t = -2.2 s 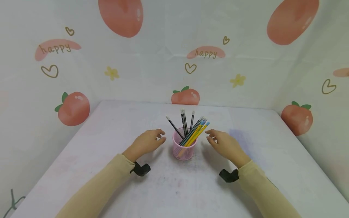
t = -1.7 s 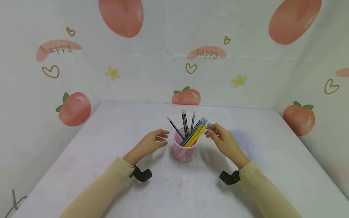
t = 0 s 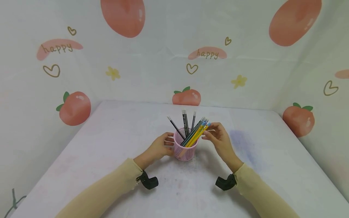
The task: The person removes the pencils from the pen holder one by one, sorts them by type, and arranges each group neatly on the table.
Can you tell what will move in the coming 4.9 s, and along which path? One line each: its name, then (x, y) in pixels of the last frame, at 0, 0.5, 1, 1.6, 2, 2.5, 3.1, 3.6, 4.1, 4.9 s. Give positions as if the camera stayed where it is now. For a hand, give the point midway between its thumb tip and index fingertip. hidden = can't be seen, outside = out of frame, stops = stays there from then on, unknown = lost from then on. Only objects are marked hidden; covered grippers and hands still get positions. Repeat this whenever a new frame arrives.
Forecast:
yellow pencil with blue cap: (197, 137) (197, 137) (197, 137) (197, 137) (197, 137) (197, 138) (197, 137) (208, 126) (233, 114) (213, 137)
left hand: (173, 146) (175, 148) (176, 149) (177, 150) stops
right hand: (204, 130) (204, 131) (202, 131) (202, 132) (202, 133) (201, 133) (202, 132) (218, 119) (242, 102) (212, 121)

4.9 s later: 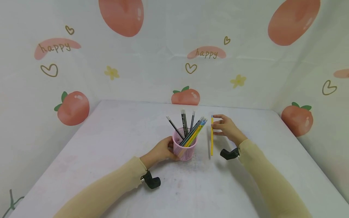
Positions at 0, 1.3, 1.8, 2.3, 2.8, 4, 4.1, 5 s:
right hand: (211, 121) (206, 130) (206, 130) (206, 130) (207, 128) (212, 114) (211, 115) (203, 124)

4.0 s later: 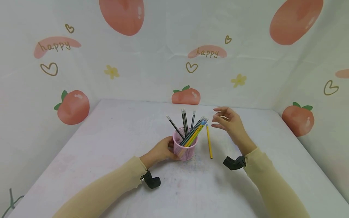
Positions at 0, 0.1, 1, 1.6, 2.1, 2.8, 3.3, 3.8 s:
yellow pencil with blue cap: (193, 136) (193, 136) (193, 136) (193, 136) (193, 136) (191, 138) (193, 135) (197, 130)
right hand: (212, 114) (211, 115) (204, 124) (202, 126) (199, 129) (195, 133) (195, 132) (203, 122)

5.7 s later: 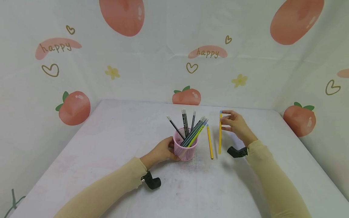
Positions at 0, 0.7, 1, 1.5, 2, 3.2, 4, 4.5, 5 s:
yellow pencil with blue cap: (220, 133) (216, 140) (216, 141) (215, 142) stops
right hand: (220, 116) (214, 125) (213, 127) (212, 127) (212, 128) (211, 128) (214, 119) (212, 114) (209, 116)

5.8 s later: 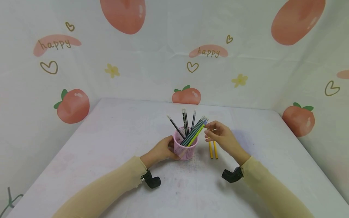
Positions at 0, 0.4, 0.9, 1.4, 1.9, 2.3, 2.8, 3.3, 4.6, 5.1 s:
lime green pencil with purple cap: (195, 136) (195, 136) (195, 137) (199, 134) (206, 127) (216, 118) (227, 114) (227, 119) (222, 139) (221, 141)
right hand: (204, 131) (201, 132) (200, 132) (205, 129) (214, 121) (225, 110) (234, 103) (232, 105) (220, 123) (218, 127)

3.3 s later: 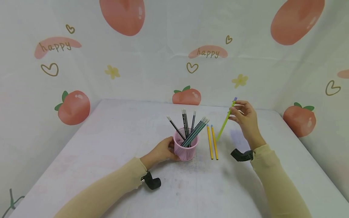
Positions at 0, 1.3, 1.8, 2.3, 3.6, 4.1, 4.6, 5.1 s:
lime green pencil with purple cap: (227, 119) (222, 140) (221, 141) stops
right hand: (232, 106) (220, 124) (218, 127) (216, 129) (215, 129) (217, 127) (218, 120) (215, 113)

